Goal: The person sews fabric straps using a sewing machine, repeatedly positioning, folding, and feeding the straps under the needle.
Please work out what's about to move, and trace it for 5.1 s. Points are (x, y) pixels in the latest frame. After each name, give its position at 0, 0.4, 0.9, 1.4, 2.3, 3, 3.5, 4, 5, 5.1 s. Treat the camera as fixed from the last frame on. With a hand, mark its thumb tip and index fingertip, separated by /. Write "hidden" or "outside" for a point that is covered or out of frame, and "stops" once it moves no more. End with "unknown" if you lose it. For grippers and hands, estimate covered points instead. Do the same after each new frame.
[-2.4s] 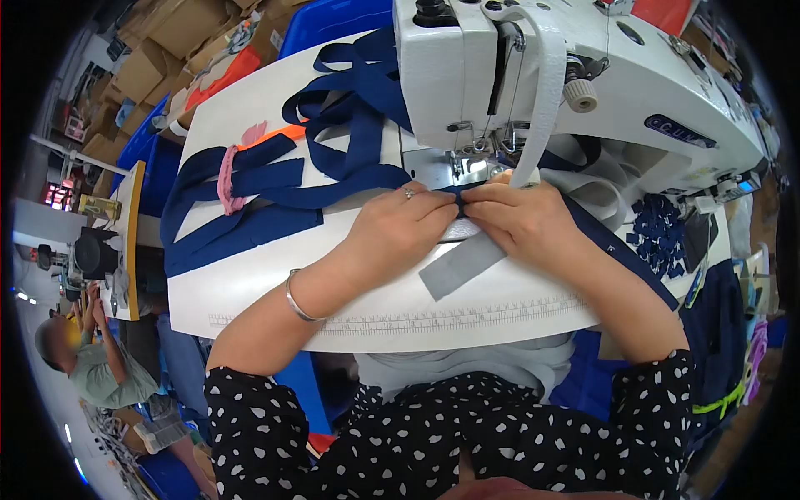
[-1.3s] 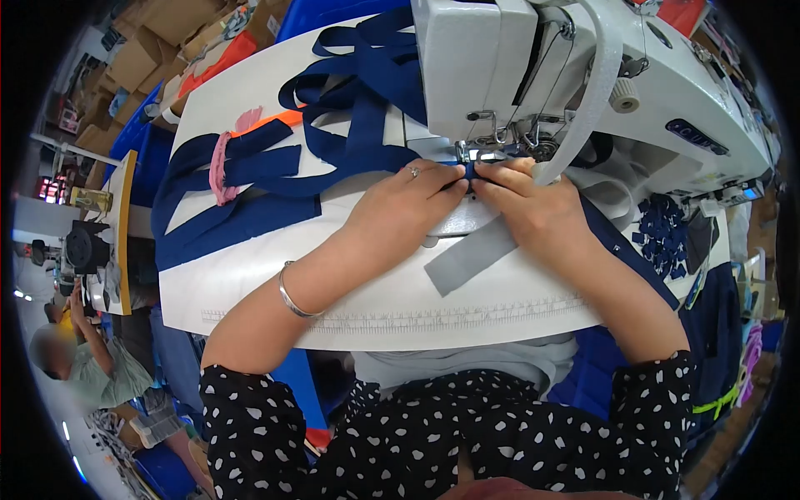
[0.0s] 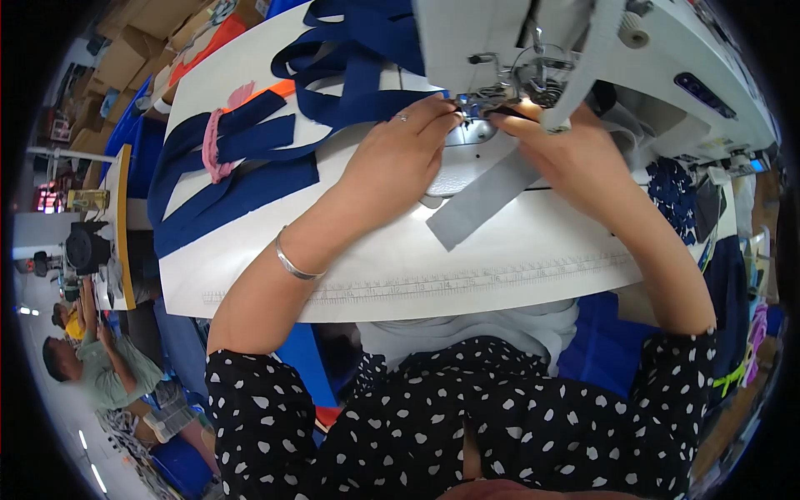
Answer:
gray fabric strip: (621, 140) (604, 141) (615, 141) (616, 139) (629, 137) (628, 165) (630, 163) (627, 166) (630, 144) (631, 144)
navy strip with size tag: (525, 116) (595, 173) (598, 166) (596, 163) (589, 109) (591, 144) (593, 139) (594, 144) (597, 125) (597, 126)
left hand: (435, 146)/(452, 118) (463, 208)/(458, 180) (448, 197)/(461, 194) (442, 203)/(472, 204) (472, 207)/(466, 194) (467, 196)/(470, 178) (466, 182)/(454, 172) (461, 177)/(458, 174) (454, 152)/(464, 135) (439, 158)/(459, 139)
right hand: (524, 145)/(507, 120) (633, 233)/(633, 205) (623, 225)/(615, 211) (621, 242)/(587, 223) (522, 184)/(537, 159) (500, 199)/(492, 168) (501, 196)/(506, 165) (502, 192)/(507, 163) (511, 165)/(488, 153) (514, 164)/(490, 152)

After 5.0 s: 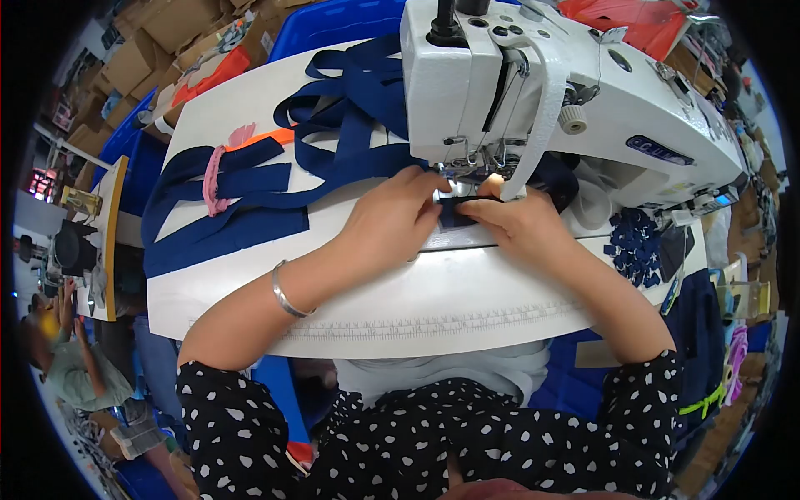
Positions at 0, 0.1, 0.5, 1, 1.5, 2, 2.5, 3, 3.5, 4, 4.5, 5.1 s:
long navy fabric strap: (320, 190) (320, 190) (320, 190) (320, 190) (320, 190) (320, 190) (313, 188) (309, 189) (274, 190) (268, 192) (269, 186) (274, 183)
left hand: (431, 211)/(441, 195) (417, 215)/(437, 199) (410, 232)/(434, 216) (408, 234)/(432, 219) (411, 246)/(434, 224) (282, 226)/(291, 204) (182, 250)/(176, 236) (171, 240)/(174, 230) (359, 266)/(371, 243) (367, 299)/(398, 273) (417, 230)/(441, 209) (424, 240)/(446, 226)
right hand: (481, 223)/(461, 212) (484, 222)/(463, 211) (485, 223)/(461, 211) (479, 219)/(462, 210) (476, 226)/(455, 216) (474, 236)/(456, 228) (477, 236)/(458, 228) (475, 235)/(457, 227) (476, 238)/(459, 228) (474, 241)/(457, 228) (457, 248)/(460, 220) (456, 243)/(459, 221)

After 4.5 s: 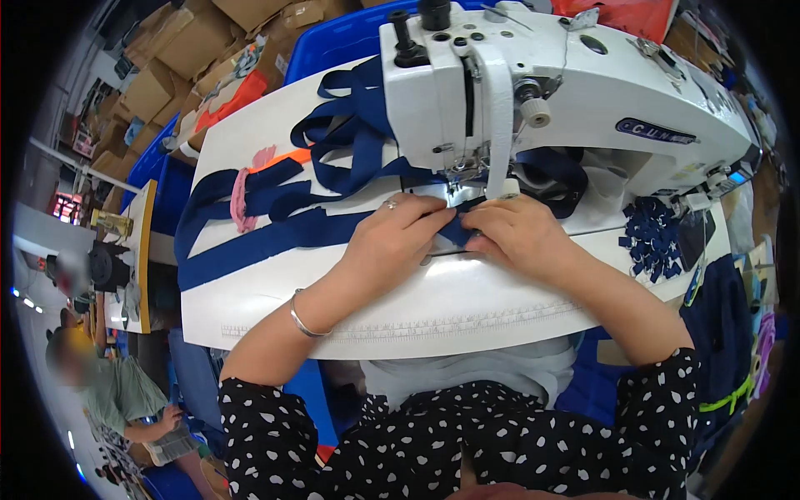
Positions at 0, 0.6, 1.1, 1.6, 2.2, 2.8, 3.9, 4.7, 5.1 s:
small navy tag: hidden hidden hidden hidden hidden hidden hidden (624, 242) (506, 223)
left hand: (428, 236)/(448, 213) (436, 244)/(454, 230) (452, 248)/(451, 226) (438, 235)/(450, 225) (438, 244)/(453, 226) (432, 258)/(450, 228) (424, 228)/(448, 200) (425, 221)/(448, 197) (442, 209)/(447, 196)
right hand: (467, 250)/(468, 223) (466, 246)/(467, 224) (464, 245)/(470, 225) (485, 242)/(471, 230) (485, 240)/(471, 230) (490, 240)/(471, 227) (491, 219)/(464, 203) (625, 253)/(631, 241) (512, 233)/(513, 217)

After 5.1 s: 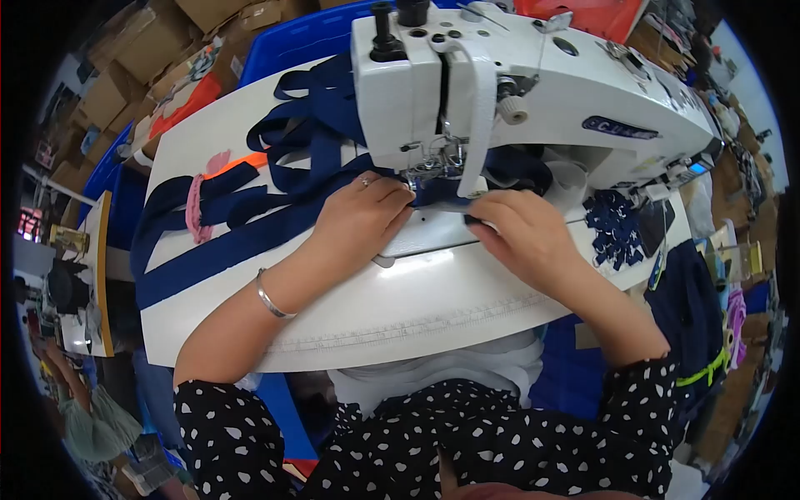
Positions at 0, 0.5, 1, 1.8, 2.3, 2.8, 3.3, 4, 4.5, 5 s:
navy strip with size tag: (522, 167) (531, 176) (534, 179) (533, 179) (533, 180) (530, 174) (531, 170) (532, 171) (534, 159) (533, 158)
small navy tag: (471, 220) (419, 192) (417, 196) (413, 198) (417, 197) (420, 197) (419, 196) (418, 193) hidden hidden
left hand: (403, 210)/(408, 196) (400, 197)/(400, 189) (400, 195)/(399, 186) (401, 199)/(401, 187) (400, 205)/(405, 195) (399, 217)/(407, 204) (396, 219)/(407, 204) (396, 221)/(411, 202) (387, 213)/(407, 197) (390, 216)/(411, 201)
right hand: (478, 230)/(479, 214) (439, 205)/(436, 195) (438, 204)/(434, 195) (429, 204)/(423, 196) (433, 202)/(434, 193) (438, 196)/(429, 186) (450, 206)/(423, 196) (456, 203)/(430, 193) (468, 158)/(467, 163) (466, 161)/(467, 165)

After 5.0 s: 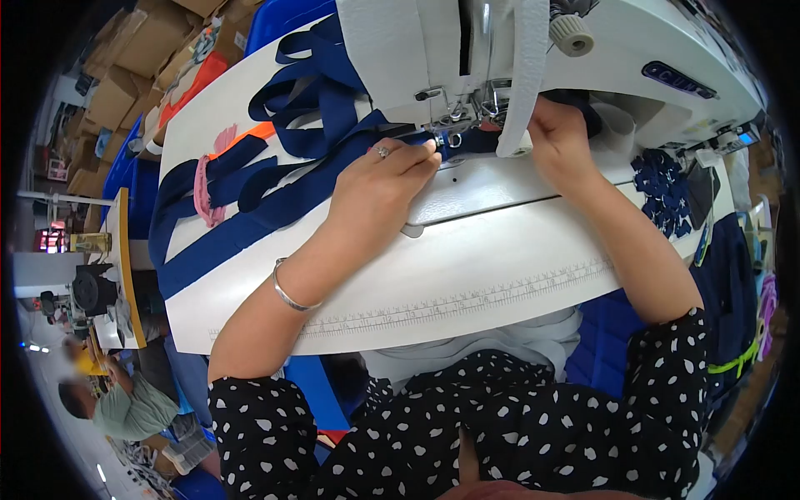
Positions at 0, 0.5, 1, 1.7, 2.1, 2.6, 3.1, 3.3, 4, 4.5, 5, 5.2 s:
long navy fabric strap: (252, 191) (254, 190) (257, 181) (269, 167) stops
gray fabric strip: hidden hidden hidden (466, 345) (437, 353) (477, 364) (566, 23) (665, 89) (626, 191) (608, 182) (618, 190) (633, 196)
navy strip with size tag: hidden hidden hidden hidden hidden hidden hidden hidden hidden (709, 304) (730, 268) (624, 239)
left hand: (414, 178)/(437, 160) (403, 162)/(425, 145) (399, 160)/(421, 141) (425, 371)/(436, 358) (420, 377)/(424, 366) (411, 410)/(428, 377) (499, 338)/(503, 307) (479, 290)/(473, 272) (436, 190)/(426, 161) (420, 183)/(419, 158) (425, 187)/(423, 170) (429, 194)/(429, 176)
right hand: (498, 111)/(499, 116) (493, 136)/(484, 131) (480, 146)/(492, 132) (477, 379)/(481, 370) (462, 365)/(464, 353) (505, 420)/(462, 387) (608, 196)/(603, 66) (670, 150)/(668, 104) (545, 284)/(549, 263) (704, 301)/(709, 289) (723, 256)/(727, 250) (521, 202)/(530, 193)

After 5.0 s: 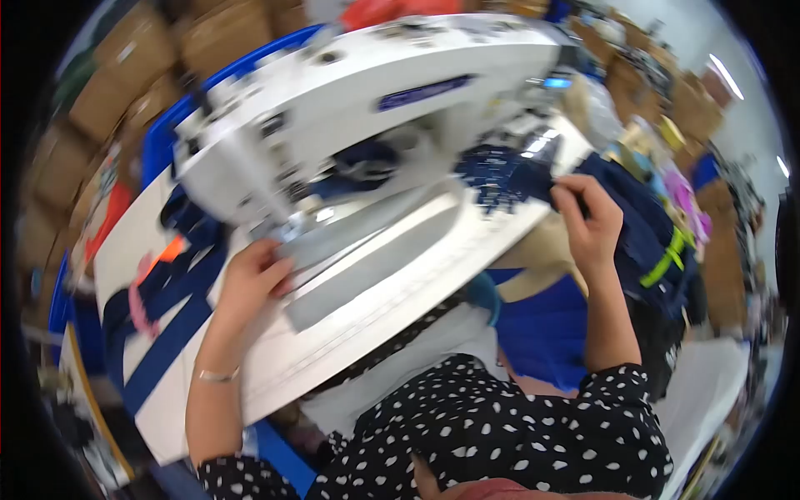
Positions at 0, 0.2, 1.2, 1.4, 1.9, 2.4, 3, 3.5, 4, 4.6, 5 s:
gray fabric strip: (444, 197) (442, 196) (420, 191) (416, 190) (414, 191) (331, 294) (332, 296) stops
navy strip with size tag: (569, 194) (433, 231) (414, 227) (410, 228) (419, 211) (398, 215) (399, 213) (407, 215) (407, 211) (416, 208) (416, 208)
long navy fabric strap: (160, 356) (160, 356) (160, 356) (160, 356) (160, 356) (160, 356) (143, 376) (142, 376) (163, 339) stops
left hand: (290, 261)/(288, 250) (293, 265)/(292, 253) (296, 262)/(299, 258) (297, 263)/(299, 261) (279, 250)/(281, 240) (245, 294)/(249, 286) (198, 322)/(191, 312) (187, 324)/(186, 315) (282, 271)/(286, 255) (294, 273)/(288, 254) (297, 268)/(287, 256)
right hand: (555, 190)/(557, 182) (346, 244)/(352, 235) (326, 244)/(326, 231) (318, 245)/(310, 229) (332, 235)/(307, 240) (322, 250)/(303, 251) (322, 246)/(303, 249) (327, 248)/(305, 251) (307, 261)/(298, 246) (307, 259)/(307, 249) (311, 255)/(307, 249)

